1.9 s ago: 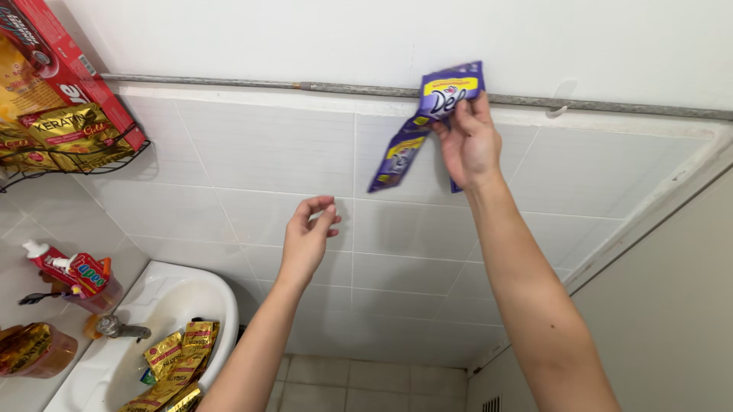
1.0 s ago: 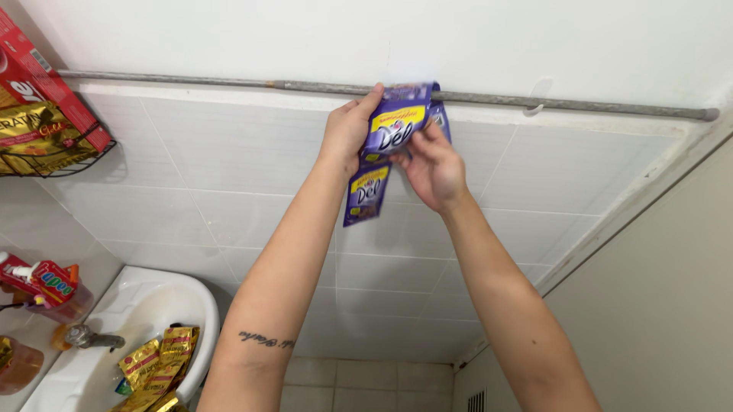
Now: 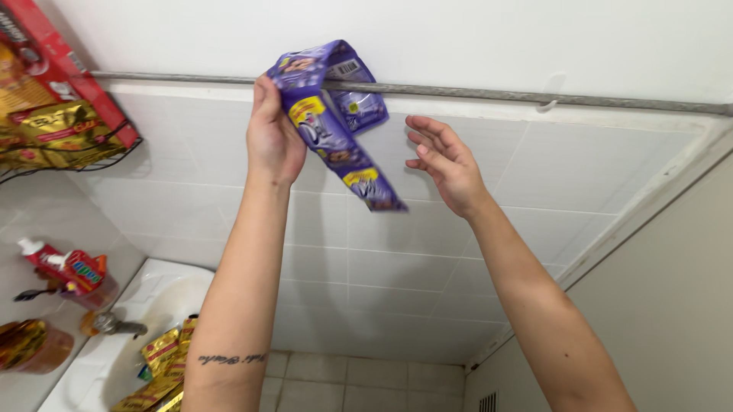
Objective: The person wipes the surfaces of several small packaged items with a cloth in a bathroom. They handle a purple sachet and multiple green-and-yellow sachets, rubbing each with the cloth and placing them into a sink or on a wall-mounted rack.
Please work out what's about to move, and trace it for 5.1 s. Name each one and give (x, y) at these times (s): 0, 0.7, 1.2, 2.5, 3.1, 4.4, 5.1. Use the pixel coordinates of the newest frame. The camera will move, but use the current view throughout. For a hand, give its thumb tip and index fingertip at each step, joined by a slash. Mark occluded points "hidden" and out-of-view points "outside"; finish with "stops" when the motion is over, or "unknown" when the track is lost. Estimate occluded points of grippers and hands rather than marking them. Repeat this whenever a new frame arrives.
purple Del sachet strip: (323, 114) (271, 129) (325, 145) (279, 203) (293, 237) (269, 351) (265, 321)
left hand: (263, 80)/(279, 68) (223, 91)/(257, 78) (298, 107)/(320, 98) (239, 156)/(259, 155) (260, 198)/(275, 196) (200, 330)/(212, 328) (207, 302)/(196, 301)
right hand: (422, 148)/(415, 120) (364, 204)/(358, 158) (369, 205)/(364, 154) (356, 200)/(349, 182) (316, 245)/(314, 210) (311, 323)/(305, 312) (300, 312)/(289, 300)

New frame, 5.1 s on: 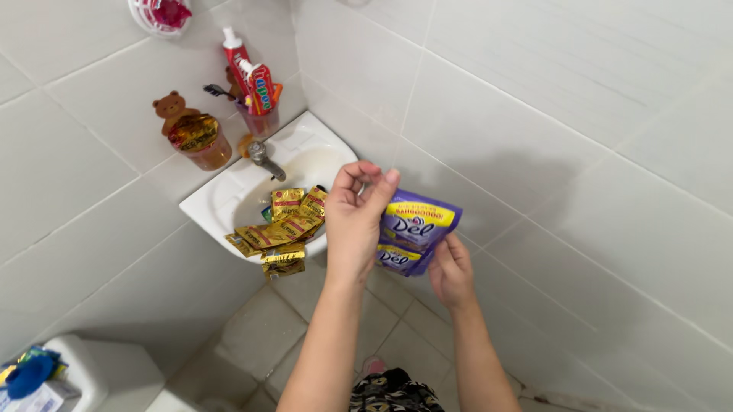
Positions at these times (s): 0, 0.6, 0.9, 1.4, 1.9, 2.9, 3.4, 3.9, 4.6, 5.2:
purple Del sachet strip: (412, 232) (394, 212) (374, 222) (344, 219) (331, 215) (320, 209) stops
left hand: (392, 176)/(378, 169) (347, 150)/(341, 156) (313, 172)/(308, 159) (249, 224)/(249, 215) (208, 261)/(210, 253) (151, 337)/(157, 322) (105, 405)/(115, 386) (111, 406)/(120, 387) (186, 288)/(193, 276) (230, 236)/(235, 229)
right hand: (442, 244)/(433, 224) (387, 234)/(386, 221) (380, 226)/(376, 202) (345, 203)/(338, 192) (337, 197)/(341, 181) (299, 231)/(294, 215) (293, 283)/(288, 267) (312, 288)/(306, 274) (343, 217)/(335, 206) (349, 193)/(342, 186)

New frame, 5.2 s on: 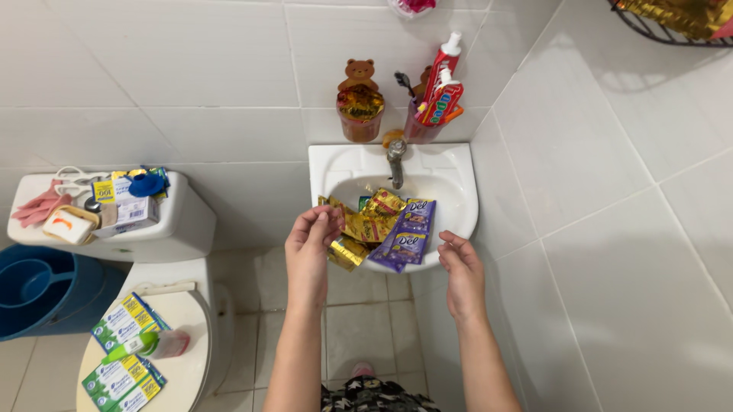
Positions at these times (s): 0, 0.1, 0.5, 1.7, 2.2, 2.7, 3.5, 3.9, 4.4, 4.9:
purple Del sachet strip: (408, 235) (408, 235) (408, 235) (386, 202) (389, 205) (403, 203) stops
gold keratin sachet strips: (364, 225) (364, 225) (364, 225) (374, 230) (369, 233) (344, 222) (351, 214) (345, 207) stops
left hand: (322, 214)/(330, 209) (328, 210)/(334, 206) (344, 210)/(347, 207) (368, 201)/(365, 199) (364, 202)/(366, 214) (371, 204)/(357, 207) (379, 208)/(357, 203) (374, 209)/(360, 214) (359, 207)/(361, 211) (365, 204)/(361, 210)
right hand: (443, 248)/(443, 236) (442, 244)/(442, 232) (431, 228)/(436, 217) (408, 209)/(397, 205) (426, 215)/(426, 212) (425, 221)/(422, 215) (424, 226)/(420, 215) (423, 225)/(420, 216) (420, 221)/(419, 215) (419, 219)/(417, 213)

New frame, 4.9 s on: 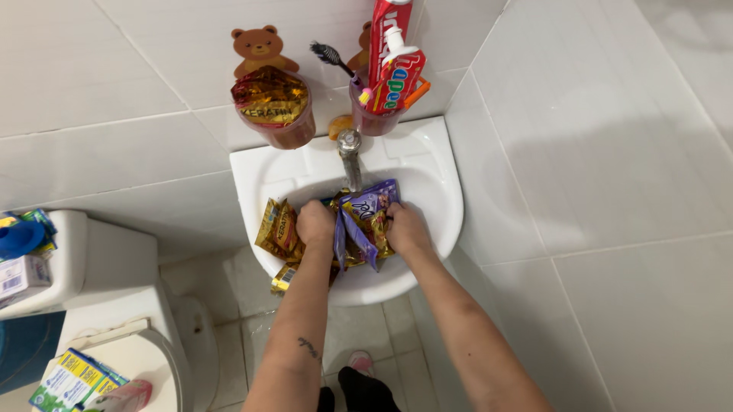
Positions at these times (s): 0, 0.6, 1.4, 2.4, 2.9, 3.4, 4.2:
green-and-yellow shampoo twin sachet: (328, 203) (324, 196) (304, 211) (281, 355) (221, 341) (194, 303) (226, 277)
olive cloth with black trim: hidden (389, 224) (390, 242) outside outside outside outside
left hand: (326, 207)/(323, 214) (311, 203)/(308, 202) (306, 209)/(301, 207) (230, 340)/(307, 293) (207, 396)/(259, 321) (128, 329)/(198, 312) (136, 350)/(231, 275)
right hand: (392, 221)/(390, 214) (399, 212)/(405, 206) (405, 203)/(407, 197) outside/(318, 323) outside/(219, 368) outside outside/(91, 316)

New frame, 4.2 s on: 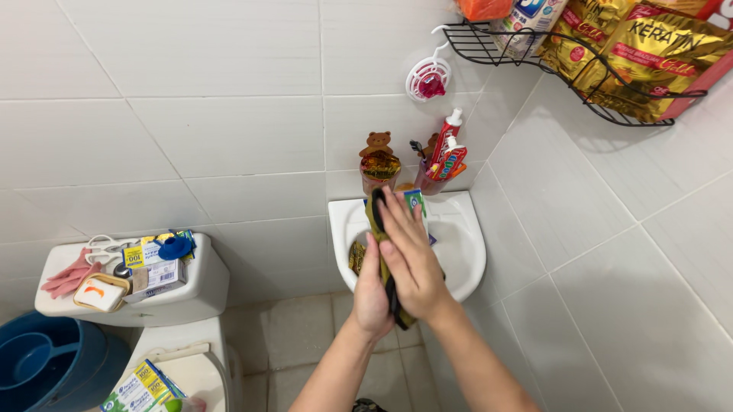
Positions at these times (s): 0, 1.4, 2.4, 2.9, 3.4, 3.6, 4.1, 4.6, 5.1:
green-and-yellow shampoo twin sachet: (410, 208) (380, 226) (386, 233) (401, 228) (383, 235) (385, 234) (402, 229) (405, 278) (390, 266)
olive cloth with black trim: (385, 257) (369, 288) (359, 278) (379, 270) (397, 271) (389, 276) (383, 293) (420, 282) (432, 292)
left hand: (368, 237)/(403, 214) (337, 233)/(378, 222) (333, 241)/(376, 218) (357, 245)/(394, 217) (370, 252)/(403, 226) (364, 251)/(392, 219) (379, 255)/(394, 216) (395, 275)/(420, 237) (353, 249)/(391, 239)
right hand: (387, 243)/(383, 202) (373, 300)/(362, 265) (365, 288)/(355, 242) (378, 267)/(373, 220) (400, 241)/(403, 197) (391, 263)/(393, 218) (388, 282)/(394, 235) (437, 239)/(441, 200) (458, 233)/(420, 222)

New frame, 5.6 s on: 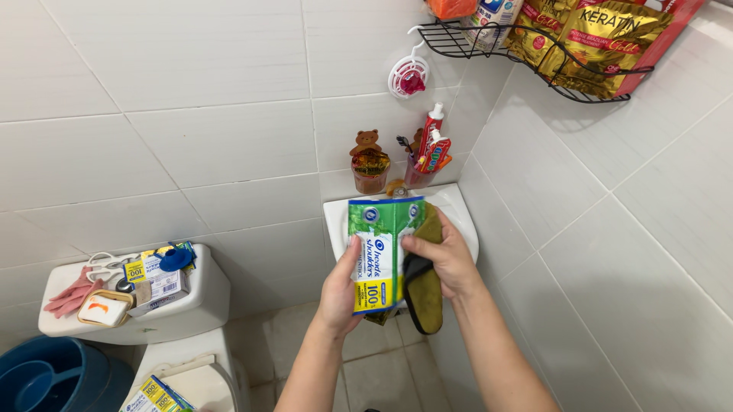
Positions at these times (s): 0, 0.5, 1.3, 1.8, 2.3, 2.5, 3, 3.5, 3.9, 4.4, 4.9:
green-and-yellow shampoo twin sachet: (384, 254) (388, 257) (384, 230) (403, 224) (403, 237) (380, 241) (388, 232) (373, 230) (371, 247) (367, 249) (373, 226)
olive cloth with black trim: (421, 272) (416, 266) (410, 293) (413, 283) (402, 275) (393, 271) (353, 273) (354, 319) (392, 286) (389, 293) (363, 295)
left hand: (354, 239)/(384, 232) (365, 245)/(392, 235) (343, 237)/(323, 202) (400, 264)/(401, 222) (379, 272)/(386, 230) (355, 257)/(398, 245) (320, 244)/(364, 219) (313, 240)/(367, 227) (371, 264)/(391, 240) (350, 268)/(387, 236) (324, 251)/(367, 235)
right hand: (404, 240)/(406, 207) (424, 214)/(417, 226) (422, 247)/(418, 253) (406, 260)/(404, 249) (414, 240)/(404, 212) (412, 231)/(396, 202) (351, 279)/(346, 232) (358, 294)/(341, 257) (383, 227)/(374, 194) (384, 236)/(377, 216) (367, 290)/(354, 253)

